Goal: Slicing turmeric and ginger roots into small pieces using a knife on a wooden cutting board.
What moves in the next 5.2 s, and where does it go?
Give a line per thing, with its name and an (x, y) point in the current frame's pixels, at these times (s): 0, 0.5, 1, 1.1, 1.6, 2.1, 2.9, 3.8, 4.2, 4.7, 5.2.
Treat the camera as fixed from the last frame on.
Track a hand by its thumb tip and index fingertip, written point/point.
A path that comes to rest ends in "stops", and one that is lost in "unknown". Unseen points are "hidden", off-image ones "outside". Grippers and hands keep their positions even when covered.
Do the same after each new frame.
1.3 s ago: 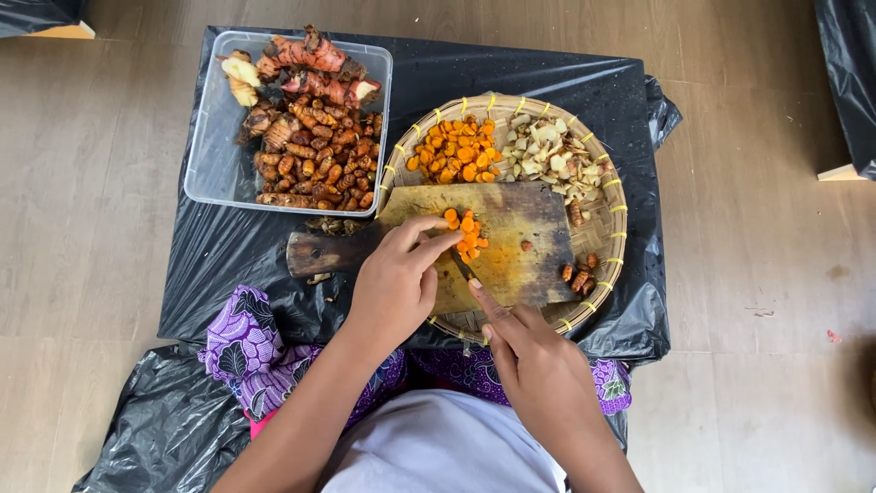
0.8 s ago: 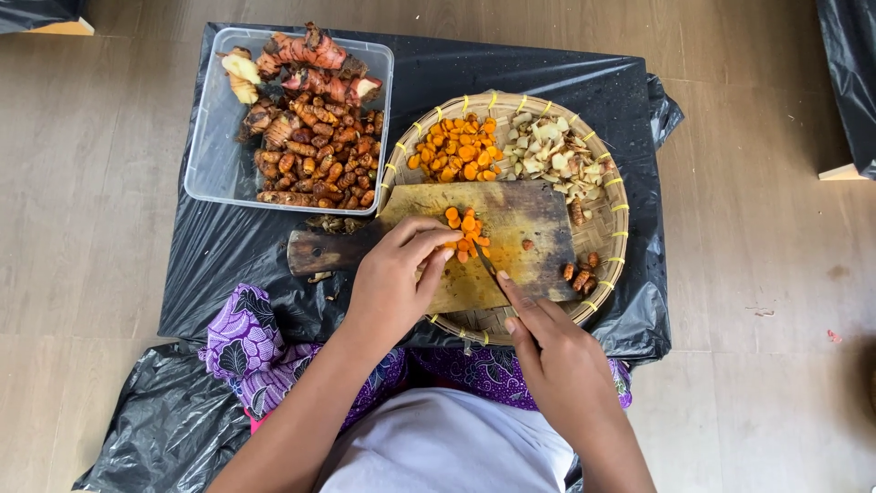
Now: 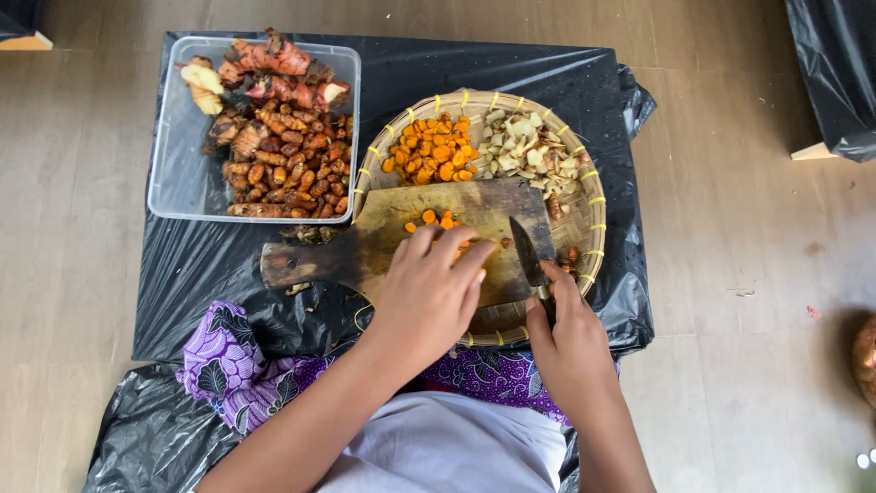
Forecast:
small dark-bladed knife: (532, 267) (531, 267) (476, 280) (473, 276) (461, 210) (478, 213) (458, 180) (478, 251) (545, 233) (542, 210) (458, 262)
small bunch of orange turmeric slices: (438, 223) (446, 229) (436, 237) (436, 237) (434, 197) (431, 177) stops
left hand: (478, 272)/(489, 241) (483, 269)/(488, 235) (411, 269)/(410, 219) (411, 266)/(412, 218) (405, 218)/(412, 187) (399, 230)/(413, 224) (403, 226)/(438, 185) (430, 241)/(447, 204) (488, 262)/(496, 246) (496, 271)/(501, 255) (439, 263)/(445, 249)
right hand: (534, 308)/(546, 270) (533, 303)/(539, 260) (515, 284)/(490, 274) (510, 274)/(487, 268) (495, 216)/(478, 209) (517, 223)/(494, 214) (497, 196)/(474, 188) (505, 286)/(494, 248) (561, 261)/(561, 239) (560, 225)/(557, 203) (466, 279)/(458, 244)

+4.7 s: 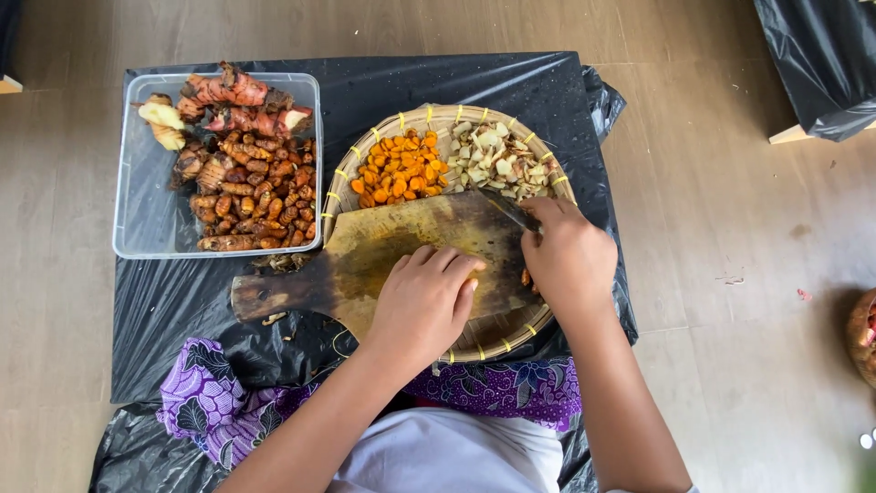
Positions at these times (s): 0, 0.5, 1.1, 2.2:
small dark-bladed knife: (515, 215) (430, 275) (426, 299) (420, 288)
left hand: (470, 282)/(474, 265) (411, 278)/(415, 263) (385, 288)/(390, 265) (387, 279)/(391, 262)
right hand: (534, 229)/(529, 208) (439, 292)/(429, 258) (436, 339)/(430, 289) (448, 349)/(430, 290)

